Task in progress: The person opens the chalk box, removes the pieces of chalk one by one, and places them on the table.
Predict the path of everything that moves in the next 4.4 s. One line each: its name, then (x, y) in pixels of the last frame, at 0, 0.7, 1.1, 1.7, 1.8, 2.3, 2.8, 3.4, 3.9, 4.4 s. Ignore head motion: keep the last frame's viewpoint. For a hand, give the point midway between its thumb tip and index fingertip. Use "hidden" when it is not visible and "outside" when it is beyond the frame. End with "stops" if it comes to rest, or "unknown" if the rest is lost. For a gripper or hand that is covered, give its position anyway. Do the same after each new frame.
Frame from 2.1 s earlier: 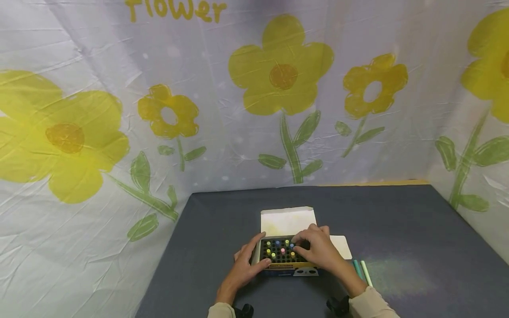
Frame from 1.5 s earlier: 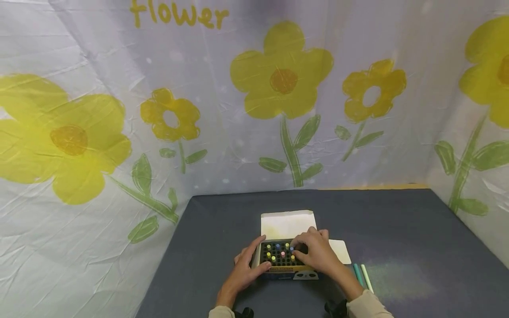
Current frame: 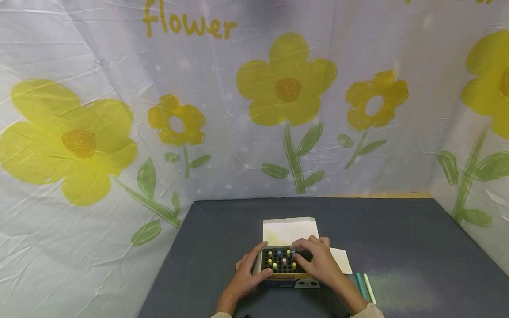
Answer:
light blue chalk stick: (293, 252) (298, 248) (311, 246) (341, 251) (348, 253) (375, 269) (378, 285) stops
right hand: (288, 251) (294, 239) (307, 234) (337, 237) (344, 238) (367, 254) (367, 270) (365, 272) (362, 272) (360, 264)

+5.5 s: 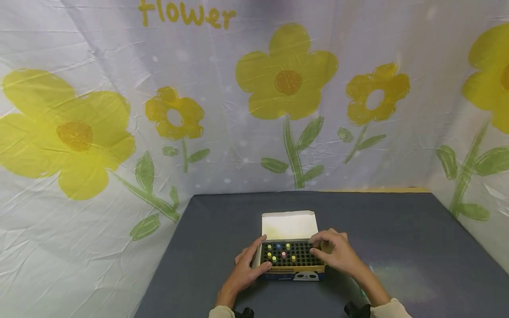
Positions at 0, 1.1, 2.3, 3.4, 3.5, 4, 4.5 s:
orange-yellow chalk stick: (293, 259) (294, 259) (292, 256) (330, 248) (337, 248) (365, 254) (381, 273)
right hand: (305, 245) (287, 259) (285, 253) (324, 233) (330, 234) (355, 239) (369, 259)

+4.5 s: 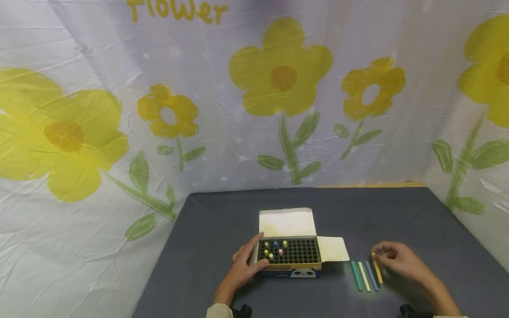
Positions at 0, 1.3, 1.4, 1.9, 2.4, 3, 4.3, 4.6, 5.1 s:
right hand: (365, 254) (364, 261) (363, 258) (350, 238) (327, 238) (301, 238) (280, 243) (280, 242) (279, 239)

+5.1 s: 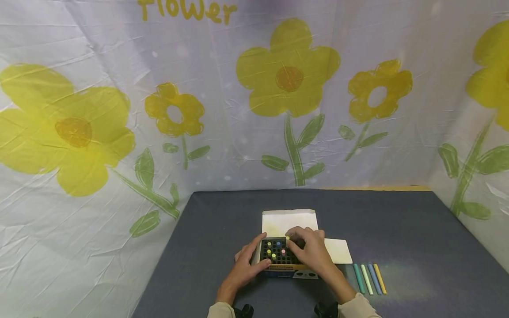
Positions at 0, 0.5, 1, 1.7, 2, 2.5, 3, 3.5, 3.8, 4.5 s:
pale yellow-green chalk stick: (288, 241) (291, 237) (306, 237) (339, 244) (352, 247) (371, 259) (385, 270) (386, 276) stops
right hand: (282, 239) (287, 228) (303, 226) (334, 232) (345, 235) (362, 245) (374, 256) (372, 261) (372, 264) (362, 241)

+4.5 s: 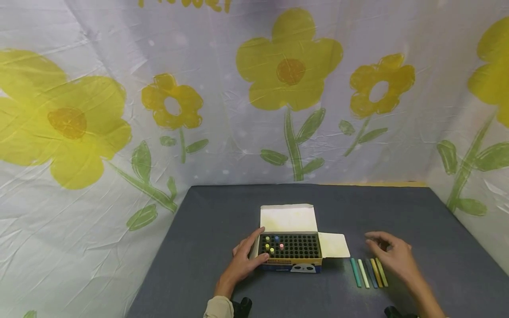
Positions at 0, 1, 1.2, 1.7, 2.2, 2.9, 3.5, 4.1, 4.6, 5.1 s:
pink chalk stick: (282, 247) (282, 247) (282, 247) (282, 247) (282, 248) (282, 245) (286, 240) (305, 238) (326, 238) (346, 243)
right hand: (360, 236) (292, 239) (284, 242) (275, 247) (275, 248) (275, 242) (282, 229) (299, 225) (319, 225) (339, 229)

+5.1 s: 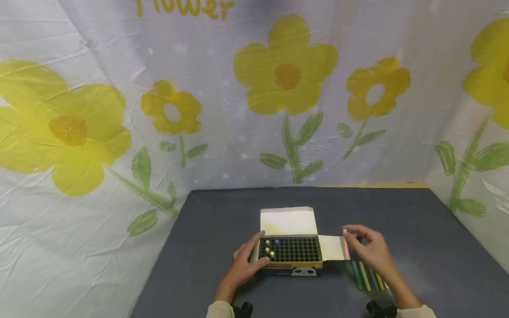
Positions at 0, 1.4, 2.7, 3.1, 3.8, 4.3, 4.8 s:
pink chalk stick: (346, 245) (389, 270) (391, 274) stops
right hand: (338, 231) (376, 256) (367, 240) (346, 232) (304, 237) (284, 240) (274, 242)

